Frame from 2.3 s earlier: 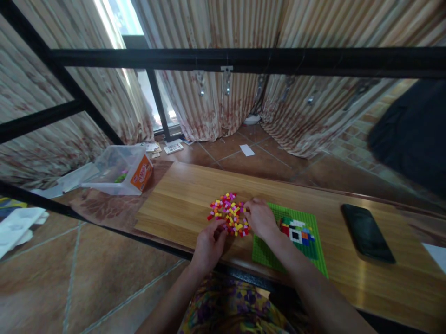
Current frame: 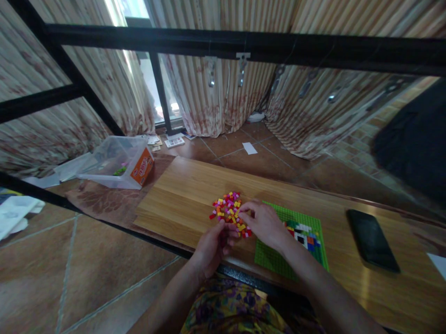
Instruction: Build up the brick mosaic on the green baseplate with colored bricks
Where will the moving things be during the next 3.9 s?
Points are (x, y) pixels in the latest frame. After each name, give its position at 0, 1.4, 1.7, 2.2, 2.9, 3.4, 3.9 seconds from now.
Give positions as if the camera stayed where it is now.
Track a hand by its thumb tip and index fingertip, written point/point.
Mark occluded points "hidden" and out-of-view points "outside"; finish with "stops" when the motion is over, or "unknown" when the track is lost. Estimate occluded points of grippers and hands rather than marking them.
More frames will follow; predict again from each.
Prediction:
handful of magenta bricks: hidden (216, 241) (214, 240) hidden hidden (208, 241) (208, 244)
left hand: (225, 221)/(234, 229) (204, 221)/(222, 223) (203, 221)/(221, 223) (206, 226)/(213, 230) (210, 230)/(216, 231) (207, 226)/(216, 228) (199, 223)/(215, 224)
right hand: (241, 213)/(238, 213) (250, 228)/(246, 229) (254, 235)/(249, 236) (232, 233)/(230, 235) (239, 212)/(234, 213) (238, 210)/(231, 214) (226, 210)/(226, 215)

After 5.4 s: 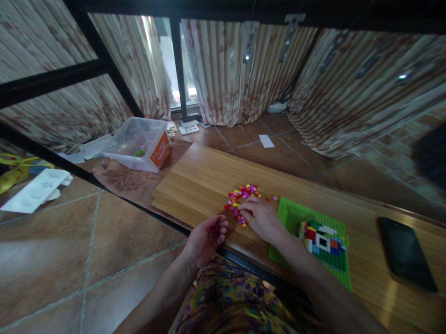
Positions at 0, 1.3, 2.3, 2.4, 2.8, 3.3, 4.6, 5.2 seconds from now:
pile of small colored bricks: (241, 200) (241, 200) (242, 212) (241, 212) (250, 207) stops
left hand: (219, 219)/(224, 218) (217, 214)/(225, 216) (216, 214)/(222, 215) (216, 213)/(223, 213) (216, 213)/(223, 213) (212, 211)/(222, 213) (221, 214)/(226, 215) (218, 214)/(222, 218)
right hand: (241, 211)/(237, 212) (226, 216)/(223, 217) (231, 192)/(234, 196) (232, 193)/(234, 198) (237, 193)/(236, 198) (220, 201)/(219, 202) (234, 217)/(228, 216) (253, 191)/(249, 191)

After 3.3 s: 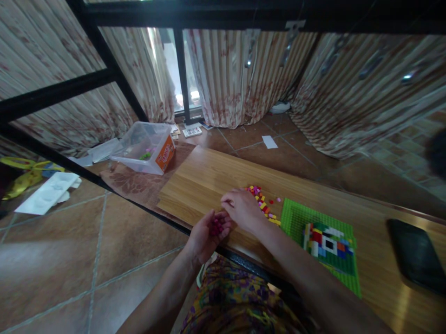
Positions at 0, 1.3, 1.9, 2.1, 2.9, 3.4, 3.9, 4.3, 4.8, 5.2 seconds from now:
handful of magenta bricks: (217, 225) (222, 228) (216, 229) (219, 228) (234, 220) (227, 220) stops
left hand: (216, 213)/(226, 215) (225, 216)/(230, 217) (222, 215)/(226, 219) (221, 215)/(228, 214) (228, 204)/(242, 206) (231, 209)/(237, 206) (232, 210)/(237, 208) (233, 211)/(238, 209) (255, 209)/(252, 213) (248, 206)/(247, 209)
right hand: (224, 203)/(222, 204) (237, 219)/(231, 218) (257, 192)/(253, 192) (258, 194)/(254, 194) (251, 197)/(246, 196) (262, 202)/(257, 204) (262, 207)/(259, 208) (261, 205)/(257, 207) (254, 208)/(248, 197) (255, 207)/(251, 199)

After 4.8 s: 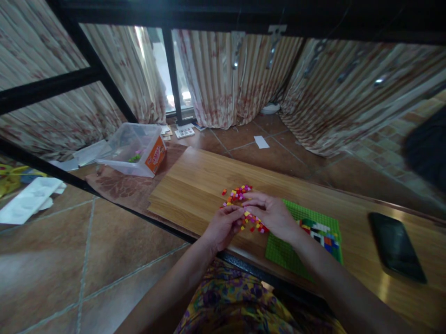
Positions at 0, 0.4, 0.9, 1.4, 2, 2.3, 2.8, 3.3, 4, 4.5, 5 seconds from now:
left hand: (246, 209)/(244, 213) (239, 206)/(239, 209) (225, 210)/(227, 210) (227, 209)/(229, 213) (224, 204)/(229, 213) (224, 205)/(229, 212) (222, 205)/(229, 211) (223, 204)/(230, 211) (220, 210)/(223, 215) stops
right hand: (246, 208)/(240, 197) (247, 206)/(243, 199) (259, 202)/(253, 199) (253, 203)/(249, 205) (250, 208)/(248, 209) (255, 207)/(250, 209) (249, 188)/(246, 184) (248, 190)/(246, 190) (243, 187)/(239, 189) (249, 190)/(243, 192) (252, 193)/(246, 195)

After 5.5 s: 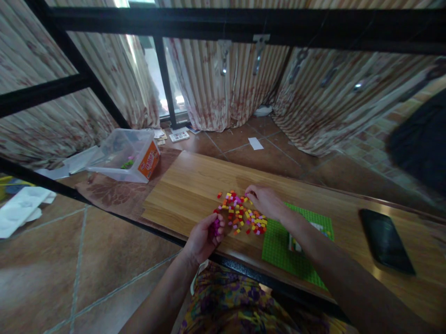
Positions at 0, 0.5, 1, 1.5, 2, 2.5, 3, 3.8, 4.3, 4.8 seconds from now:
handful of magenta bricks: (215, 228) (229, 238) (228, 247) (214, 237) (226, 236) (220, 238) (223, 232) hidden hidden (247, 233)
small magenta brick: hidden hidden hidden hidden hidden hidden hidden (240, 222) (263, 229) (322, 252)
left hand: (218, 217)/(222, 220) (234, 224)/(237, 234) (238, 231)/(240, 240) (220, 229)/(223, 229) (226, 222)/(236, 228) (222, 215)/(231, 219) (225, 221)/(231, 221) (241, 225)/(240, 228) (256, 232)/(252, 232) (262, 223)/(255, 220)
right hand: (248, 195)/(246, 197) (238, 230)/(233, 231) (240, 235)/(236, 235) (253, 220)/(247, 219) (240, 225)/(236, 225) (239, 201)/(238, 203) (241, 200)/(241, 202) (247, 224)/(244, 226) (266, 236)/(265, 232) (327, 259)/(321, 250)

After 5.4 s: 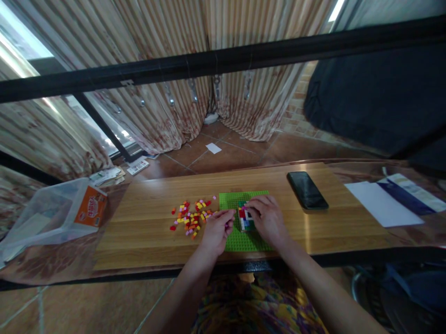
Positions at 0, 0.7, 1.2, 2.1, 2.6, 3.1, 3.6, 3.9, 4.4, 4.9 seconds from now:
handful of magenta bricks: (211, 231) (229, 222) (226, 223) (227, 242) (226, 232) (231, 225) (234, 225) (231, 229) (231, 238) (233, 246)
left hand: (237, 212)/(235, 214) (237, 209)/(236, 212) (223, 209)/(233, 210) (228, 228)/(234, 225) (229, 218)/(235, 218) (233, 211)/(238, 211) (234, 210)/(241, 213) (231, 216)/(236, 215) (230, 225)/(235, 220) (234, 230)/(239, 229)
right hand: (248, 208)/(244, 209) (243, 201)/(244, 197) (243, 203)/(242, 203) (239, 232)/(234, 230) (242, 211)/(237, 210) (241, 207)/(239, 207) (239, 208)/(240, 203) (240, 207)/(241, 202) (238, 229)/(230, 223) (241, 231)/(234, 231)

